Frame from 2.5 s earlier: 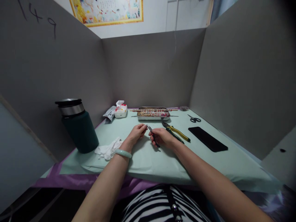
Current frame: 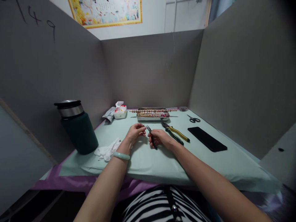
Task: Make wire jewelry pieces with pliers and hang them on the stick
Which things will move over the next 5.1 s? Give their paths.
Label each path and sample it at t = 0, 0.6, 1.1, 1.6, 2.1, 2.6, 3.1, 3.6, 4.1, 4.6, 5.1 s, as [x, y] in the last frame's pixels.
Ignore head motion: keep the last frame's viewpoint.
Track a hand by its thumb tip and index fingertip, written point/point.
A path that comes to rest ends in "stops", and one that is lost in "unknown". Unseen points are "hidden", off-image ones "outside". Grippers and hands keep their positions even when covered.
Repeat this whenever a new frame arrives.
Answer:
left hand: [147, 128]/[145, 127] [145, 126]/[145, 126] [147, 126]/[146, 126] [146, 128]/[147, 127] [146, 127]/[147, 126] [145, 126]/[147, 126] [146, 125]/[146, 125] [144, 124]/[144, 125] [148, 126]/[145, 125] [151, 127]/[150, 126] [153, 129]/[155, 135]

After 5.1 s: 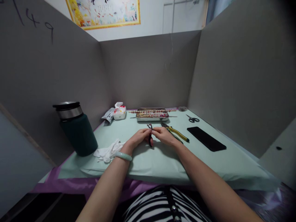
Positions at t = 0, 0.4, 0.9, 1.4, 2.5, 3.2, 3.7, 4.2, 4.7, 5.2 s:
left hand: [152, 130]/[155, 135] [150, 128]/[151, 124] [144, 124]/[146, 126] [143, 124]/[143, 124] [146, 126]/[146, 125] [146, 126]/[144, 124] [146, 128]/[145, 126] stops

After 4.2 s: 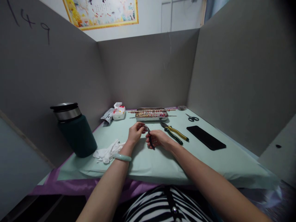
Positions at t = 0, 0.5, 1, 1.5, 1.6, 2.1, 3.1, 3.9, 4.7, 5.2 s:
small black-handled pliers: [150, 136] [150, 136] [150, 136] [150, 134] stops

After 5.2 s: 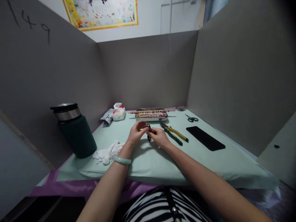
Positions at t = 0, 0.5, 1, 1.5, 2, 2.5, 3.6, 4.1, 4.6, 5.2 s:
left hand: [149, 129]/[147, 124] [154, 140]/[152, 138] [149, 128]/[150, 126] [144, 124]/[144, 124] [143, 125]/[144, 125] [143, 125]/[144, 125] [144, 125]/[144, 127] [142, 124]/[143, 127] [142, 124]/[143, 125] [145, 127]/[145, 123]

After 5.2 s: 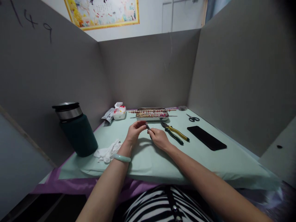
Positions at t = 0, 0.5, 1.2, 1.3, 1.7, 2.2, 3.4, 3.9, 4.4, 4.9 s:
left hand: [146, 126]/[145, 122] [148, 127]/[148, 123] [152, 130]/[154, 128] [150, 128]/[152, 124] [149, 128]/[149, 123] [149, 127]/[149, 124] [150, 127]/[149, 124] [156, 136]/[154, 134] [150, 128]/[151, 124] [143, 122]/[146, 124]

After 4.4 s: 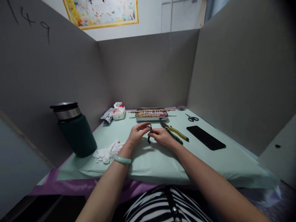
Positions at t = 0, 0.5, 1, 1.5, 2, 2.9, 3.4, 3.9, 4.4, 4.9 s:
small black-handled pliers: [149, 134] [151, 133] [153, 129] [153, 129] [153, 129] [153, 131] [152, 132] [154, 131] [149, 136] [149, 137]
small beaded wire jewelry piece: [150, 126] [143, 123] [145, 124] [146, 125] [146, 126] [145, 129] [145, 129] [143, 127] [144, 126] [145, 126]
left hand: [150, 129]/[150, 124] [142, 122]/[145, 124] [144, 123]/[146, 126] [146, 125]/[147, 128] [147, 126]/[147, 128] [146, 128]/[146, 132] [146, 129]/[147, 131] [145, 127]/[142, 126] [145, 126]/[143, 125] [145, 125]/[145, 124]
right hand: [149, 134]/[153, 138] [148, 134]/[147, 139] [150, 131]/[151, 135] [152, 130]/[154, 132] [152, 131]/[154, 132] [154, 133]/[156, 133] [155, 134]/[156, 133] [151, 127]/[150, 135] [147, 130]/[146, 139] [148, 130]/[146, 140]

